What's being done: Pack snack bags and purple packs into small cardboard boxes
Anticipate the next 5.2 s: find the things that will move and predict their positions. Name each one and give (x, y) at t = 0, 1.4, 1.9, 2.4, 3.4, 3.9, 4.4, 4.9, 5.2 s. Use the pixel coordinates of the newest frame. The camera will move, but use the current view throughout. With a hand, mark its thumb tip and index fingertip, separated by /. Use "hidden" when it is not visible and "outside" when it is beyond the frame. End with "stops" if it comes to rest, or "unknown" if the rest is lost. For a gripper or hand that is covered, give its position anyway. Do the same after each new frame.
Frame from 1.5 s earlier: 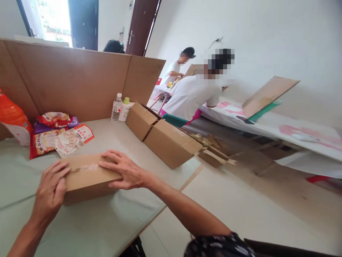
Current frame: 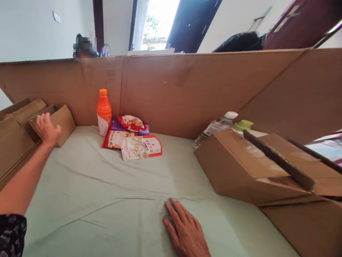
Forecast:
small cardboard box: (56, 126) hidden (112, 187) (114, 185) (89, 232) (89, 232) (111, 202) (113, 193) (113, 191)
white and red snack pouch: (141, 147) (137, 146) (130, 152) (148, 155) (140, 197) (129, 226) (118, 158) (109, 177) (106, 183)
right hand: (166, 217)/(163, 203) (151, 140)/(152, 140) (138, 152)/(140, 141) (157, 164)/(161, 162) (153, 200)/(144, 175) (131, 221)/(135, 191) (142, 155)/(147, 148) (107, 185)/(107, 189) (104, 189)/(104, 182)

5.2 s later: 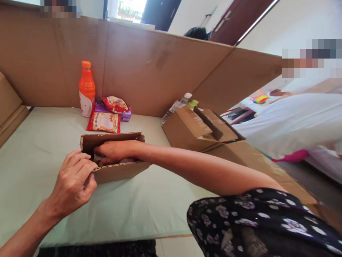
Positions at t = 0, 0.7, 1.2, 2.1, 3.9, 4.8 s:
small cardboard box: (115, 160) (118, 158) (117, 158) (188, 172) (218, 163) (218, 163)
small taped cardboard box: hidden hidden hidden hidden (64, 161) (98, 155)
white and red snack pouch: (102, 158) (116, 155) hidden hidden hidden hidden
left hand: (90, 172)/(98, 170) (94, 169)/(91, 149) (92, 159)/(95, 142) (160, 149)/(163, 147) (35, 175)/(41, 170) (81, 173)/(77, 166)
right hand: (101, 163)/(99, 158) (139, 173)/(132, 153) (137, 159)/(128, 144) (198, 191)/(196, 167) (116, 166)/(114, 155) (127, 105)/(125, 101)

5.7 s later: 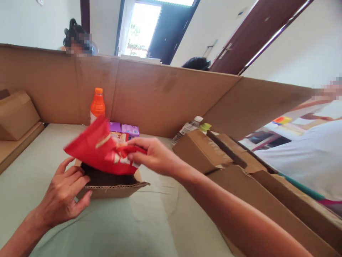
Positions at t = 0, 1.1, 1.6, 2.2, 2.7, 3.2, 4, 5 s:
small taped cardboard box: (110, 182) (113, 167) (115, 168) (115, 167) (114, 165) (146, 171) (197, 147) (177, 155)
red snack bag: (104, 150) (103, 169) (110, 172) hidden hidden hidden hidden hidden
left hand: (87, 186)/(91, 184) (87, 181)/(92, 184) (86, 179)/(90, 174) (90, 168)/(87, 154) (85, 173)/(93, 162) (106, 175)/(117, 162) (180, 160)/(178, 152) (7, 107)/(5, 108)
right hand: (127, 156)/(124, 155) (117, 170)/(117, 173) (135, 157)/(135, 159) (134, 166)/(128, 160) (132, 183)/(128, 161) (156, 195)/(154, 172) (188, 164)/(204, 155) (123, 198)/(119, 189)

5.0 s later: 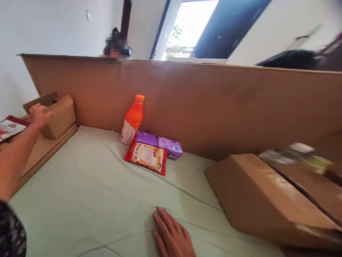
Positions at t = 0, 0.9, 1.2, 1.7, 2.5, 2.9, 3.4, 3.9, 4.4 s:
small cardboard box with torn flap: (55, 116) (192, 220) (189, 246) outside (163, 239) (158, 216) (195, 231) outside outside
red and cream snack bag: (147, 156) (158, 153) (281, 103) (132, 191) (142, 203) hidden hidden hidden hidden
left hand: (53, 107)/(51, 108) (108, 208)/(114, 203) (110, 209)/(113, 203) (107, 211)/(109, 213) (113, 205)/(118, 183) (112, 194)/(119, 180) unknown
right hand: (157, 229)/(152, 215) (164, 151)/(162, 152) (242, 140)/(240, 143) (155, 203)/(152, 206) (191, 239)/(166, 189) (184, 216)/(173, 191) outside/(209, 217) unknown

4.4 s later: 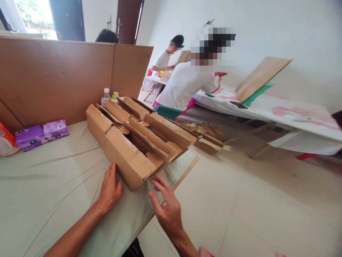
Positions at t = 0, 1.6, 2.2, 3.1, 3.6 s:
red and cream snack bag: hidden (100, 127) (37, 154) (47, 148) (48, 154)
left hand: (119, 182)/(115, 164) (129, 192)/(119, 170) (61, 160)/(51, 150) (48, 158)/(43, 146) (59, 158)/(62, 151)
right hand: (153, 189)/(153, 178) (111, 111)/(104, 115) (114, 118)/(111, 124) unknown

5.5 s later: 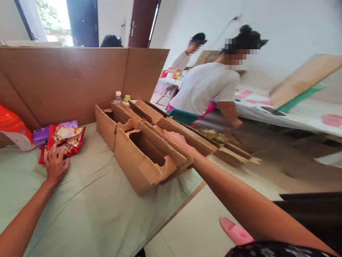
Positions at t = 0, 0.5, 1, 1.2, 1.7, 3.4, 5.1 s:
small cardboard box: (168, 146) (171, 150) (174, 155) (178, 155) (179, 157) (165, 147) (165, 147)
small cardboard box with torn flap: (142, 158) (134, 152) (132, 153) (128, 155) (129, 160) stops
small brown cardboard box: (147, 111) (147, 111) (147, 111) (147, 111) (147, 111) (140, 110) (145, 119)
left hand: (67, 158)/(65, 146) (153, 174)/(169, 156) (156, 169)/(161, 160) (173, 170)/(176, 156) (167, 155)/(174, 143) (111, 133)/(115, 121) (127, 124)/(130, 118)

